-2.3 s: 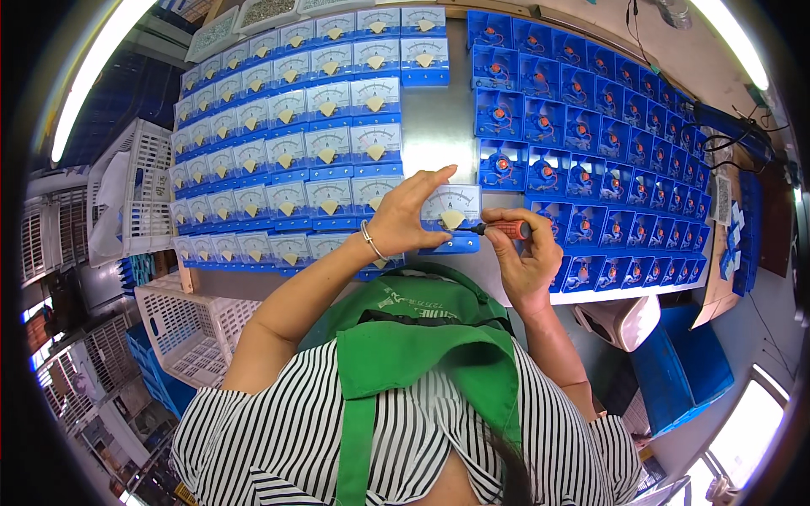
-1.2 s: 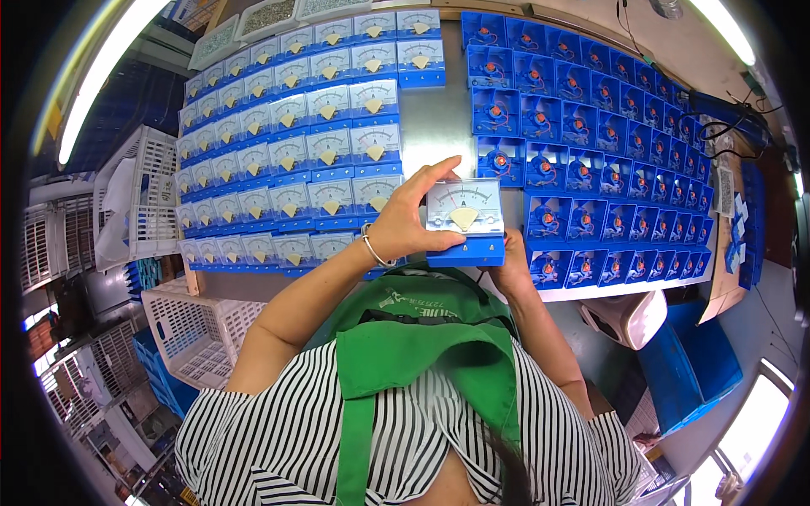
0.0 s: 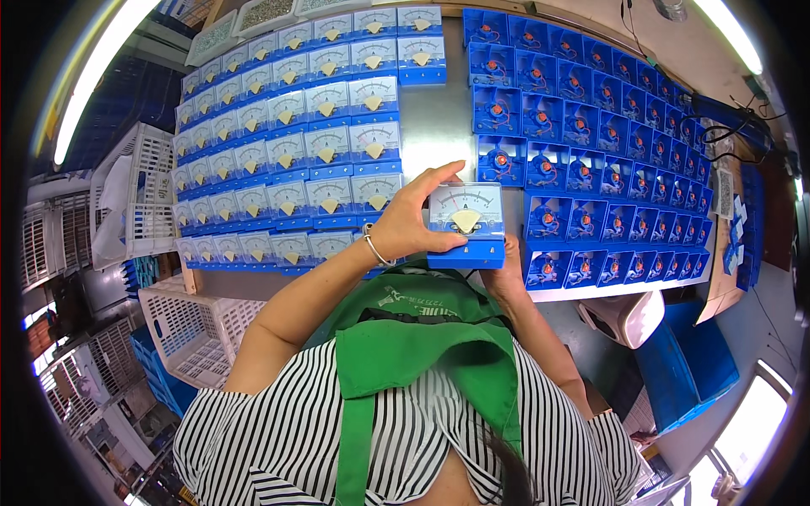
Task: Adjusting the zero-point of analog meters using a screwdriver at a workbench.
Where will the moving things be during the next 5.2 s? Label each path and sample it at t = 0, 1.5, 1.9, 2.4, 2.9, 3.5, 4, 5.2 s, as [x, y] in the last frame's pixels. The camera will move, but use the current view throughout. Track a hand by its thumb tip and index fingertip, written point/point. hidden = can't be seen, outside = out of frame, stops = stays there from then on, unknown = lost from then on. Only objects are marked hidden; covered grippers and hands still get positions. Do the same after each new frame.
red-handled screwdriver: hidden [475, 248] [467, 263] [464, 258] [534, 198] [503, 209] [490, 227] [507, 220]
blue analog meter: [466, 224] hidden hidden hidden [506, 211] stops
blue analog meter: [421, 59] [472, 169] [476, 203] [475, 201] [447, 181] [458, 197] [456, 204] [456, 210]
left hand: [461, 245]/[462, 165] [454, 194]/[469, 122] [459, 224]/[471, 142] [459, 222]/[464, 144] [440, 204]/[445, 135] [445, 219]/[457, 146] [444, 227]/[456, 151] [444, 232]/[452, 157]
right hand: [473, 243]/[470, 236] [475, 200]/[473, 205] [480, 211]/[478, 213] [486, 220]/[477, 208] [530, 196]/[537, 174] [499, 213]/[512, 187] [473, 237]/[490, 209] [502, 220]/[515, 203]

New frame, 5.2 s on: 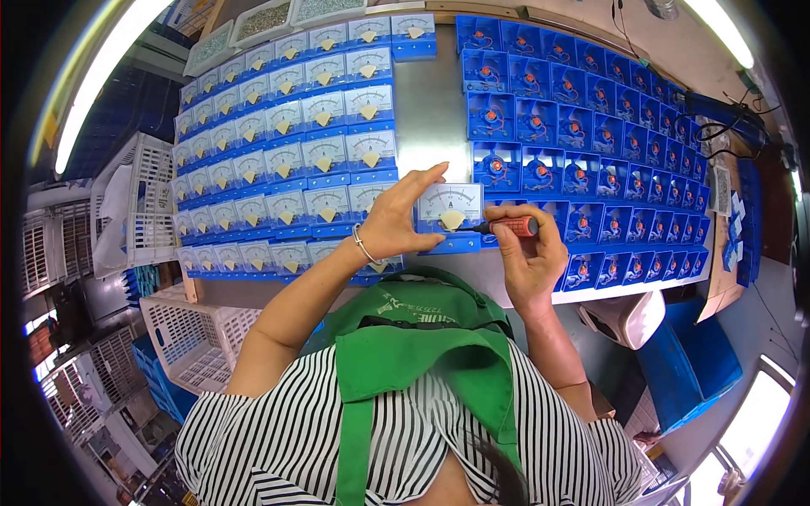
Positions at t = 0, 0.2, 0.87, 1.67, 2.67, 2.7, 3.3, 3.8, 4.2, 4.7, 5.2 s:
red-handled screwdriver: [501, 226] [542, 241] [518, 309] [476, 258] [438, 252] [435, 255] [422, 239] [425, 239] [434, 265] [445, 295] [402, 291]
blue analog meter: [451, 218] [450, 227] [509, 260] [506, 270] stops
blue analog meter: [414, 34] [414, 34] [414, 34] [425, 34] [360, 246] [358, 247] [352, 239] [352, 237] [398, 259] [383, 257] [369, 252]
left hand: [440, 240]/[446, 165] [438, 249]/[447, 176] [393, 232]/[410, 194] [414, 57]/[418, 22] [373, 252]/[385, 190] [371, 251]/[385, 192] [361, 236]/[383, 192] [359, 239]/[382, 192] [391, 259]/[423, 223] [390, 267]/[392, 183] [383, 263]/[391, 175]
right hand: [497, 227]/[509, 210] [539, 235]/[542, 222] [478, 274]/[489, 277] [462, 252]/[469, 234] [428, 241]/[445, 203] [418, 244]/[438, 200] [396, 235]/[423, 198] [397, 232]/[429, 194] [429, 269]/[457, 229] [445, 247]/[443, 236] [409, 253]/[406, 240]

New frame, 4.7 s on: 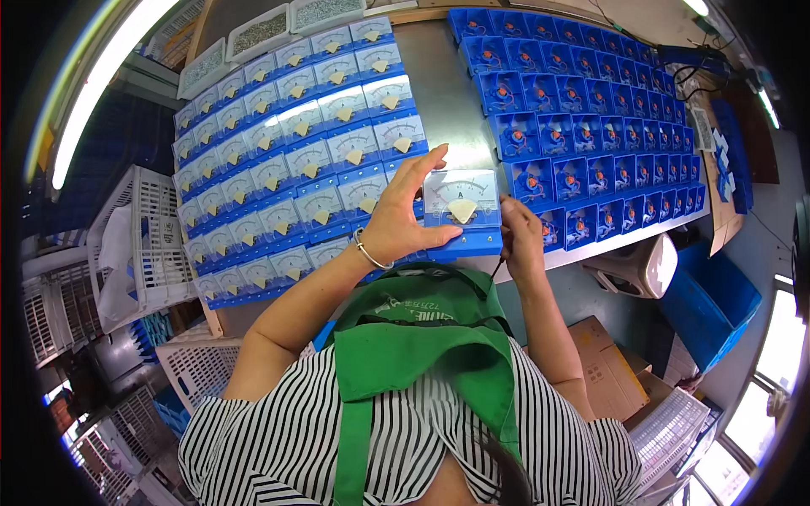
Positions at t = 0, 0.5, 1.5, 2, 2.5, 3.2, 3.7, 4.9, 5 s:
red-handled screwdriver: [501, 259] [463, 262] [479, 227] [491, 201] [488, 208] [467, 250] [472, 212] [522, 214] [532, 208]
blue analog meter: [462, 213] [453, 206] [457, 209] [431, 202] [433, 207] [431, 208] stops
left hand: [455, 234]/[445, 151] [451, 229]/[440, 146] [454, 229]/[440, 152] [435, 224]/[431, 153] [436, 230]/[436, 156] unknown
right hand: [494, 211]/[486, 205] [463, 223]/[457, 211] [470, 231]/[465, 230] [493, 201]/[506, 175] [493, 213]/[505, 184] [458, 257]/[454, 230] [453, 219]/[482, 200] [519, 210]/[524, 192] [519, 205]/[519, 196]

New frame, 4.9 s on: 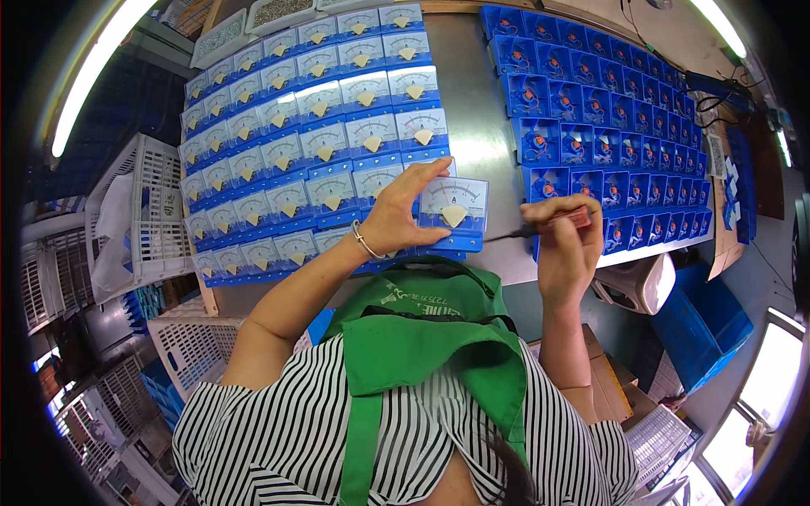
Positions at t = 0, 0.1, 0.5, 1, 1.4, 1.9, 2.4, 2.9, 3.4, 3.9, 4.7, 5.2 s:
red-handled screwdriver: [547, 225] [553, 219] [478, 265] [476, 269] [478, 266] [494, 132] [503, 194] [468, 284] hidden hidden [491, 243] [485, 248]
blue analog meter: [453, 214] [455, 213] [472, 214] [474, 222] [476, 218] [490, 121] [486, 99] stops
blue analog meter: [443, 244] [443, 244] [443, 244] [443, 244] [443, 244] [443, 244] [441, 235] [462, 239] [455, 217] [445, 214] [447, 235] [442, 229]
left hand: [446, 235]/[452, 159] [446, 235]/[450, 157] [463, 234]/[457, 147] [466, 240]/[461, 158] [467, 236]/[461, 155] [438, 243]/[443, 193] [436, 254]/[452, 210] [448, 258]/[453, 173] [443, 237]/[442, 146] [435, 234]/[435, 147] [440, 244]/[451, 166] [439, 242]/[448, 166]
right hand: [544, 221]/[551, 203] [541, 214]/[542, 205] [475, 235]/[472, 229] [475, 237]/[473, 231] [480, 234]/[476, 228] [478, 137]/[485, 145] [486, 189]/[487, 186] [468, 246]/[467, 243] [464, 228]/[461, 225] [471, 222]/[462, 218] [495, 245]/[504, 222] [469, 259]/[475, 231]

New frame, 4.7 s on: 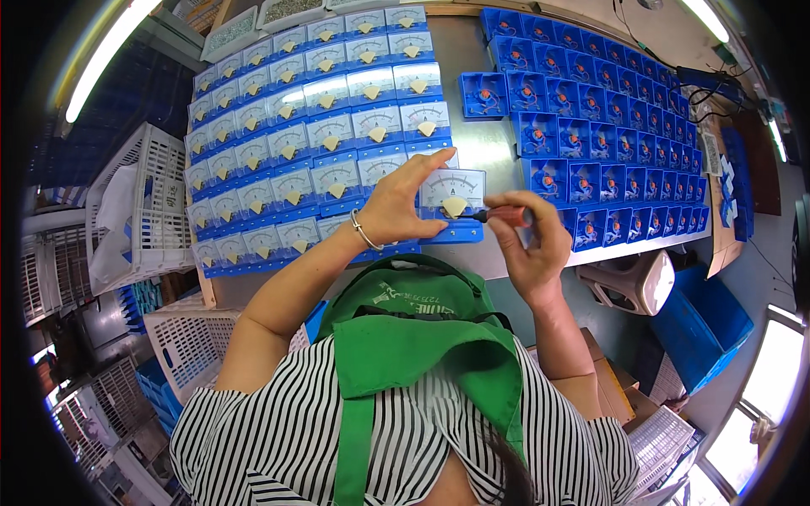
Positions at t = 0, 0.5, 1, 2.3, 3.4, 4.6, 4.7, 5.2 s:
red-handled screwdriver: [494, 216] [488, 221] [484, 208] [482, 163] [471, 236] [490, 188] [499, 174] [495, 176]
blue analog meter: [452, 205] [450, 203] [445, 199] [490, 137] [474, 53] stops
blue analog meter: hidden hidden hidden [438, 172] [455, 171] [442, 171] [432, 170] [446, 185]
left hand: [442, 227]/[453, 151] [441, 225]/[450, 151] [437, 222]/[443, 147] [434, 197]/[442, 147] [443, 188]/[436, 116] [432, 192]/[424, 119] [428, 194]/[424, 123] [438, 209]/[438, 133]
right hand: [498, 219]/[505, 195] [472, 235]/[478, 204] [472, 216]/[489, 189] [475, 160]/[484, 160] [459, 196]/[456, 196] [480, 184]/[475, 180] [492, 175]/[488, 167] [494, 177]/[501, 154]

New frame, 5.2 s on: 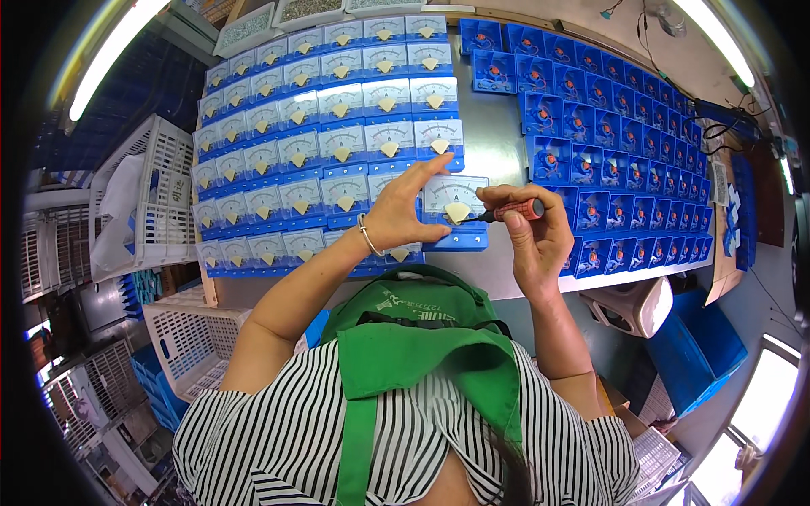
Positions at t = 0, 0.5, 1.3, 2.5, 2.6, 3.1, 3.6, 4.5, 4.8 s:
red-handled screwdriver: [506, 213] [482, 235] [502, 225] [515, 147] [510, 142] [516, 175] [466, 252] [452, 248] [455, 248]
blue analog meter: [456, 213] [451, 213] [452, 217] [502, 131] [501, 129] [498, 111] stops
blue analog meter: [439, 143] [439, 143] [439, 143] [438, 144] [437, 145] [460, 158] [467, 191] stops
left hand: [445, 234]/[451, 156] [445, 235]/[449, 159] [444, 238]/[450, 162] [426, 171]/[429, 125] [426, 171]/[429, 126] [452, 176]/[452, 126] [454, 209]/[458, 134] unknown
right hand: [505, 214]/[514, 190] [475, 252]/[473, 220] [499, 229]/[506, 207] [495, 145]/[500, 140] [493, 141]/[498, 135] [495, 163]/[493, 159] [470, 203]/[467, 207] [473, 210]/[462, 201] [474, 210]/[462, 204]

